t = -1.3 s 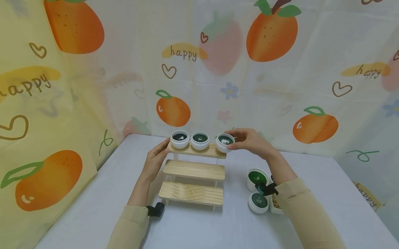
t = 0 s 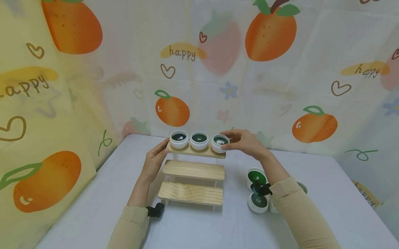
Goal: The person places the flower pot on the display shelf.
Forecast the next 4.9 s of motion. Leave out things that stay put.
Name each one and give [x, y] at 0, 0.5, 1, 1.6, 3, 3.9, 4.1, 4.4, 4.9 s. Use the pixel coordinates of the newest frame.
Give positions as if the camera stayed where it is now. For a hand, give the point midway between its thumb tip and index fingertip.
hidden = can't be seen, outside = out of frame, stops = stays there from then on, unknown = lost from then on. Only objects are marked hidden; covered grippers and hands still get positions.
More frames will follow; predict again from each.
right hand: [216, 141] [216, 141] [216, 141] [223, 139] [273, 168] [296, 188] [298, 190] [299, 193] [303, 199]

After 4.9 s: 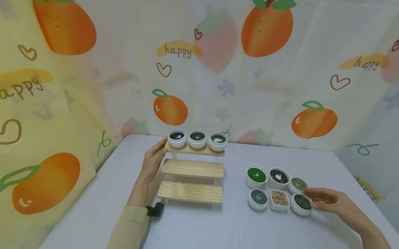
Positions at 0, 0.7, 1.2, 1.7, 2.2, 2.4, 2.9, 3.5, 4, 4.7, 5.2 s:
round white pot with teal and brown top: [302, 204] [302, 204] [302, 204] [302, 204] [302, 206] [302, 206] [302, 206] [303, 202] [304, 194] [287, 182] [271, 178]
right hand: [303, 195] [302, 201] [301, 201] [300, 201] [300, 203] [300, 203] [299, 203] [300, 200] [300, 192] [283, 181] [269, 177]

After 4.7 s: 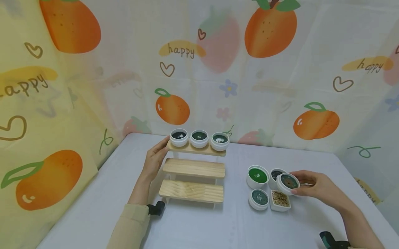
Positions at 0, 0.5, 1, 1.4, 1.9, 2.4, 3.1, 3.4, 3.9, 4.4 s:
round white pot with teal and brown top: [288, 183] [273, 179] [258, 174] [244, 169] [227, 167] [212, 166] [186, 162] [179, 161] [176, 160] [175, 161]
right hand: [284, 181] [270, 177] [255, 174] [242, 169] [224, 168] [208, 165] [183, 161] [177, 160] [173, 159] [172, 160]

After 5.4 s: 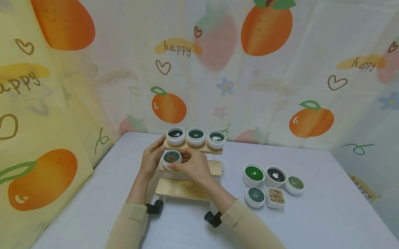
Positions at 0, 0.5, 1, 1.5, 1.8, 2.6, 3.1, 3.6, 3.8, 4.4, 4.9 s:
right hand: [169, 159] [175, 159] [190, 160] [205, 162] [214, 163] [247, 166] [263, 171] [272, 178] [273, 181] [274, 187] [274, 191]

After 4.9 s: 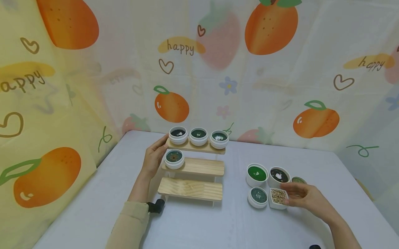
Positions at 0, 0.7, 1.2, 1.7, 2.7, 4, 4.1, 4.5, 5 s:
square white pot with pebbles: [279, 199] [279, 199] [279, 198] [279, 197] [281, 190] [259, 181] [257, 180] [249, 176] [241, 172]
right hand: [277, 192] [277, 196] [277, 196] [278, 196] [280, 188] [258, 179] [256, 178] [249, 176] [240, 172]

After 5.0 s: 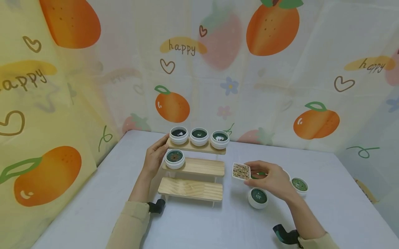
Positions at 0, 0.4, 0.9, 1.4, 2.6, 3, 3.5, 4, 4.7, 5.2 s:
square white pot with pebbles: [241, 173] [233, 169] [221, 166] [211, 164] [197, 160] stops
right hand: [240, 172] [233, 168] [221, 165] [211, 163] [198, 159] [197, 159] [196, 158] [196, 158] [200, 159] [208, 160]

